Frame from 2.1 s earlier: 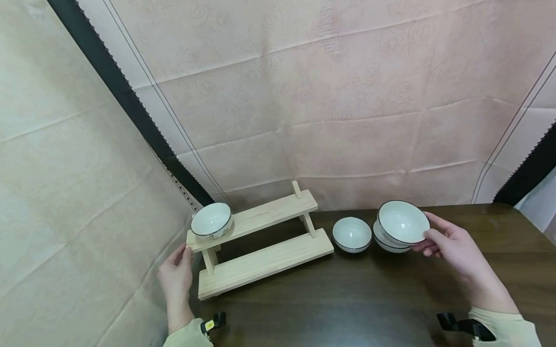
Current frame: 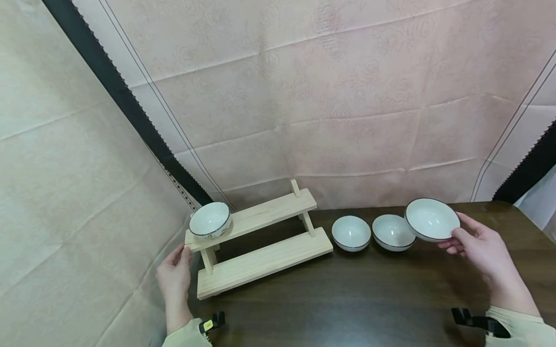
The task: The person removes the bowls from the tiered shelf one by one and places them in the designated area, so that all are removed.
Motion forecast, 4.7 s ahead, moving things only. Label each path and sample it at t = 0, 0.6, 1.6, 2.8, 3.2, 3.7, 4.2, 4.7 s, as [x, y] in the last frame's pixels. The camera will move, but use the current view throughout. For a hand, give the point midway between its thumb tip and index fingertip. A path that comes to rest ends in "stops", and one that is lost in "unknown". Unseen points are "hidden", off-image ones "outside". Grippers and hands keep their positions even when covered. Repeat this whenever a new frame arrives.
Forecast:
white bowl with dark rim: [432, 221] [436, 222] [443, 226] [442, 235] stops
right hand: [451, 220] [458, 222] [466, 227] [465, 235] [464, 235] [482, 225] [400, 206] [300, 221]

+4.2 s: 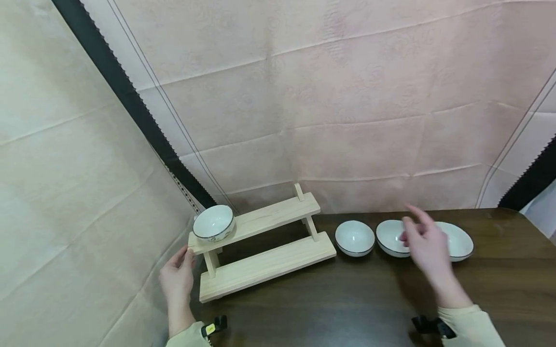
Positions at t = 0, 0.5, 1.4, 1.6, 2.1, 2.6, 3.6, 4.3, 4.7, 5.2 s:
white bowl with dark rim: [214, 223] [214, 223] [214, 223] [213, 223] [214, 223] [214, 223] [224, 226] [280, 239] [333, 248] [398, 237]
right hand: [404, 211] [304, 225] [234, 218] [228, 218] [227, 217] [227, 216] [239, 223] [294, 243] [347, 249] [414, 239]

